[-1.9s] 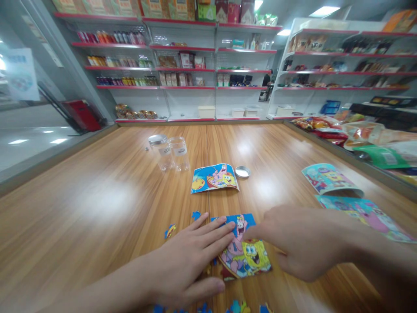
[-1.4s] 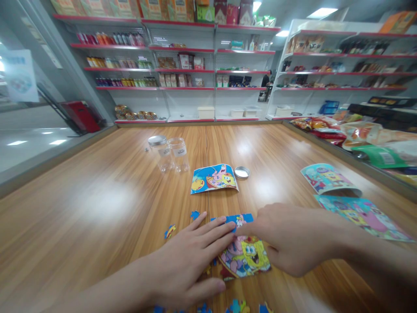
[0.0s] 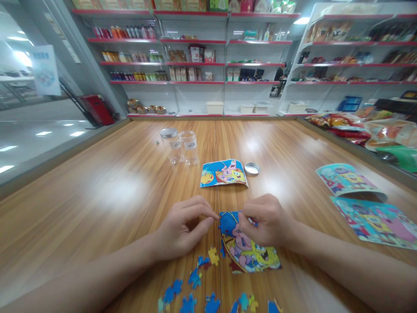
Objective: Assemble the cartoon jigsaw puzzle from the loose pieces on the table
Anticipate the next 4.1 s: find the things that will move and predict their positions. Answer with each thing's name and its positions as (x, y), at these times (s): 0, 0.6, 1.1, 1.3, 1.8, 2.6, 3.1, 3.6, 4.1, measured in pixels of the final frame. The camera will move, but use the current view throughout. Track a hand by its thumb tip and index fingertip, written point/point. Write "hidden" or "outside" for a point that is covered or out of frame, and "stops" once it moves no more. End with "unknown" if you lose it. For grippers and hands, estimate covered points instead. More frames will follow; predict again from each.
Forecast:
red and blue puzzle piece: (203, 261) (203, 261) (211, 269) (211, 270) (214, 273) (221, 273) (224, 268) (226, 264) (226, 261)
left hand: (212, 222)/(220, 223) (200, 248)/(213, 250) (203, 268)/(213, 269) (204, 272)/(217, 274) (216, 289)/(217, 269) (221, 286)/(222, 267) (225, 278)/(225, 261) (227, 274)/(227, 259) (222, 269)/(234, 260)
right hand: (242, 217)/(255, 229) (243, 214)/(256, 226) (242, 214)/(254, 225) (242, 213)/(254, 225) (241, 214)/(254, 224) (241, 213)/(254, 222) (240, 213)/(253, 222) (237, 228)/(247, 232) (238, 229)/(249, 232)

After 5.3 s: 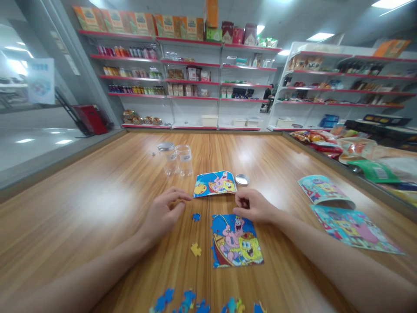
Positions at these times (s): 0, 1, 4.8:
bunch of loose puzzle pieces: (199, 304) (199, 304) (182, 273)
left hand: (185, 203)/(191, 201) (197, 235)/(202, 228) (175, 311)/(199, 215)
right hand: (236, 209)/(244, 208) (236, 213)/(243, 214) (211, 302)/(187, 295)

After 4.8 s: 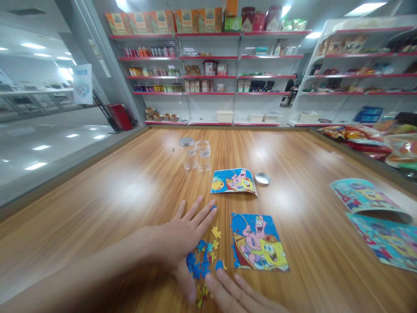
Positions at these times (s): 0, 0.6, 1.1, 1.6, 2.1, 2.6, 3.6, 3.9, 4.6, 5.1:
blue puzzle piece: (214, 207) (212, 212) (214, 212) (214, 216) (214, 216) (214, 214) (219, 217) (219, 219) (222, 220) (228, 218)
left hand: (196, 301)/(218, 211) (206, 202)/(202, 207) (213, 207)/(211, 213) (210, 211)/(216, 209) (212, 217)/(215, 215) (215, 218)/(214, 212) (218, 218)/(219, 216) (215, 214)/(222, 215) (219, 221)/(221, 217) (225, 221)/(227, 216)
right hand: (231, 300)/(208, 289) (243, 242)/(228, 233) (243, 243)/(228, 235) (268, 214)/(262, 225) (255, 226)/(242, 224) (254, 232)/(235, 222) (250, 236)/(233, 225) (250, 237)/(233, 225) (249, 236)/(233, 226) (249, 232)/(234, 222)

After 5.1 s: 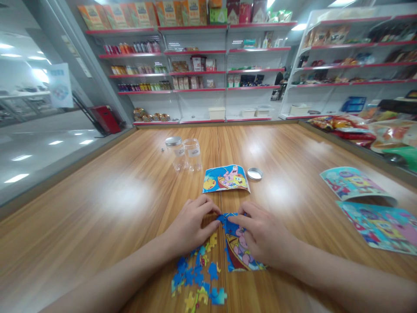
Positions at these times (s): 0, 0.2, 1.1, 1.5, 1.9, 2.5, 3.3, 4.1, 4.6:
left hand: (218, 222)/(220, 216) (218, 221)/(220, 215) (217, 224)/(230, 214) (220, 232)/(233, 224) (223, 236)/(235, 226) (224, 235)/(235, 225) (198, 210)/(200, 212) (200, 218)/(201, 214) (199, 214)/(201, 214)
right hand: (243, 230)/(228, 222) (243, 230)/(228, 223) (245, 224)/(232, 218) (240, 223)/(234, 218) (238, 224)/(234, 218) (239, 223)/(235, 217) (246, 216)/(240, 220) stops

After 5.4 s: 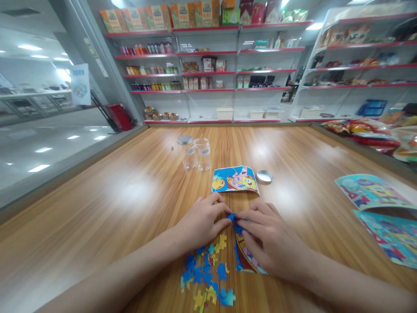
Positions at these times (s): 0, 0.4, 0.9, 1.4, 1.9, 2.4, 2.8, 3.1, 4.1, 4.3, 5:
left hand: (232, 221)/(232, 215) (232, 220)/(230, 215) (225, 211)/(231, 208) (227, 222)/(228, 216) (222, 219)/(220, 218) (222, 219)/(227, 216) (223, 219)/(226, 215) (228, 222)/(228, 218) (220, 220)/(230, 223) (225, 221)/(230, 222) (231, 221)/(231, 222)
right hand: (246, 232)/(234, 228) (245, 233)/(232, 226) (246, 232)/(235, 230) (251, 225)/(241, 225) (251, 226)/(242, 225) (251, 226)/(242, 225) (256, 232)/(252, 236) stops

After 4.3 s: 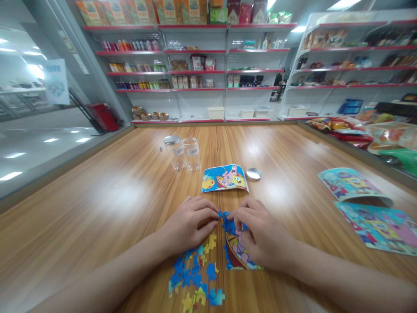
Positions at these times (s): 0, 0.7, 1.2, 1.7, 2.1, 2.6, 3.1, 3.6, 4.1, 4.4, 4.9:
blue puzzle piece: (221, 215) (224, 216) (224, 216) (223, 216) (222, 216) (222, 215) (221, 216) (222, 216) (221, 215) (219, 215) (212, 210)
left hand: (216, 221)/(220, 221) (221, 220)/(221, 221) (218, 224)/(225, 221) (210, 219)/(221, 219) (209, 218)/(221, 216) (206, 218)/(219, 219) (210, 217)/(221, 213) (220, 218)/(223, 214) (220, 217)/(221, 214) (219, 216)/(216, 215) (215, 210)/(212, 208)
right hand: (247, 231)/(241, 233) (246, 231)/(241, 233) (246, 230)/(240, 232) (246, 229)/(240, 232) (250, 225)/(243, 226) (254, 222)/(245, 216) (257, 202)/(251, 200) (242, 223)/(228, 221) (243, 223)/(225, 218) stops

